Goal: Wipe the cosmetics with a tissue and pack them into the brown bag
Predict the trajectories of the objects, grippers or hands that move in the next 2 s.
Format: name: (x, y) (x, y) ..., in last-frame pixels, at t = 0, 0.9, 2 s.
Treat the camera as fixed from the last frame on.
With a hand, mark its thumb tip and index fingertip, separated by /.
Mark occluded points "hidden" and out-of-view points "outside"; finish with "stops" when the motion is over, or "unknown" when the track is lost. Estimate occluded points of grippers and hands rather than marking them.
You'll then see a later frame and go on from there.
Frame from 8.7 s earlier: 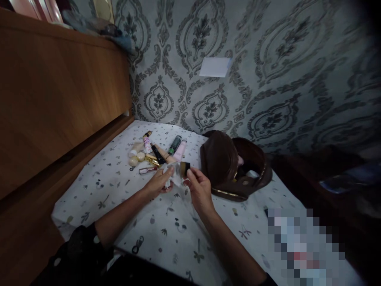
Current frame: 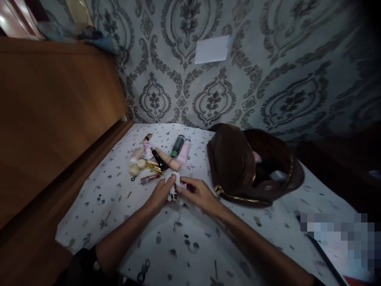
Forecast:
white tissue: (173, 185) (171, 181) (160, 177)
black cosmetic tube: (159, 160) (165, 156) (181, 193)
left hand: (176, 175)/(178, 185) (167, 178)/(168, 184) (168, 176)/(161, 186)
right hand: (177, 187)/(177, 190) (162, 160)/(164, 156) (183, 201)/(185, 187)

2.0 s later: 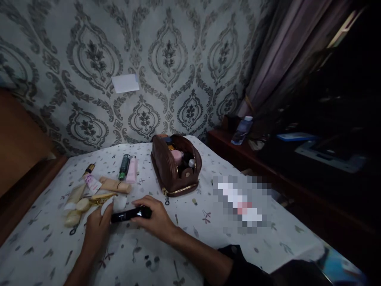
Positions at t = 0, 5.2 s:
white tissue: (105, 208) (126, 209)
left hand: (114, 203)/(110, 217) (122, 204)/(123, 217)

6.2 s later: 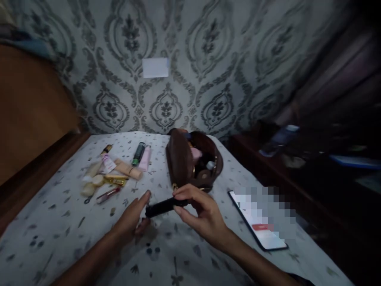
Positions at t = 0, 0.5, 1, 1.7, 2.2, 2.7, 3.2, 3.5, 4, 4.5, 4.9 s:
white tissue: (143, 214) (163, 190) (159, 206) (182, 182) (191, 174) (200, 167) (209, 160) (204, 206) (155, 223) (130, 256) (131, 259)
black cosmetic tube: (167, 207) (204, 197) (208, 138) (197, 155) (260, 178) (257, 184) (244, 180) (231, 188) (203, 201) (187, 226) (180, 227)
shiny silver tube cap: hidden hidden hidden hidden hidden hidden (214, 149) (205, 185) (167, 199) (143, 219) (143, 223)
left hand: (151, 189)/(148, 212) (164, 171)/(166, 192) (159, 193)/(158, 201) (183, 170)/(186, 170) (204, 141)/(201, 139) unknown
right hand: (176, 205)/(176, 200) (218, 208)/(215, 205) (214, 136)/(208, 139) (215, 160)/(219, 161) (272, 192)/(263, 187) (274, 196)/(262, 193) (267, 195)/(256, 192) (254, 205)/(241, 199) (228, 216)/(219, 208) (219, 234)/(215, 221) (206, 225)/(201, 218)

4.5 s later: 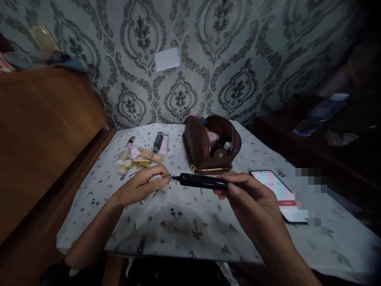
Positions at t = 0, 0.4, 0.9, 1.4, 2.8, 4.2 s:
white tissue: (160, 199) (160, 202) (164, 211) (162, 215) (166, 216) hidden
black cosmetic tube: (201, 182) (196, 185) (190, 188) (190, 190) (186, 184) (176, 185)
shiny silver tube cap: (167, 178) (166, 182) (167, 184) (168, 188) (159, 191) (194, 200)
left hand: (169, 178)/(164, 186) (169, 186)/(165, 188) (167, 177)/(164, 192) (172, 184)/(165, 192) (163, 190)/(161, 200) unknown
right hand: (226, 183)/(225, 179) (216, 180)/(214, 180) (209, 183)/(206, 184) (209, 186)/(207, 186) (191, 187)/(188, 181) (190, 201)/(188, 194)

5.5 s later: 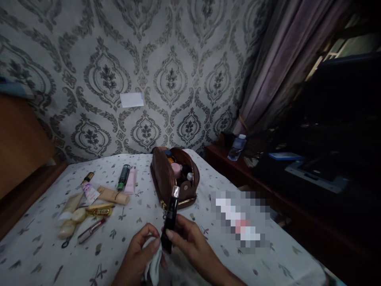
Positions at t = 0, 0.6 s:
black cosmetic tube: (170, 222) (180, 155)
right hand: (166, 228)/(164, 230) (187, 160)/(186, 161)

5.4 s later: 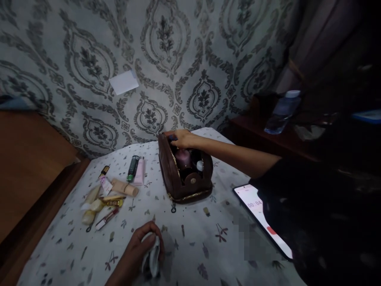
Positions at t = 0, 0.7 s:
white tissue: (152, 256) (137, 229)
left hand: (157, 233)/(158, 238) (140, 222)/(141, 227)

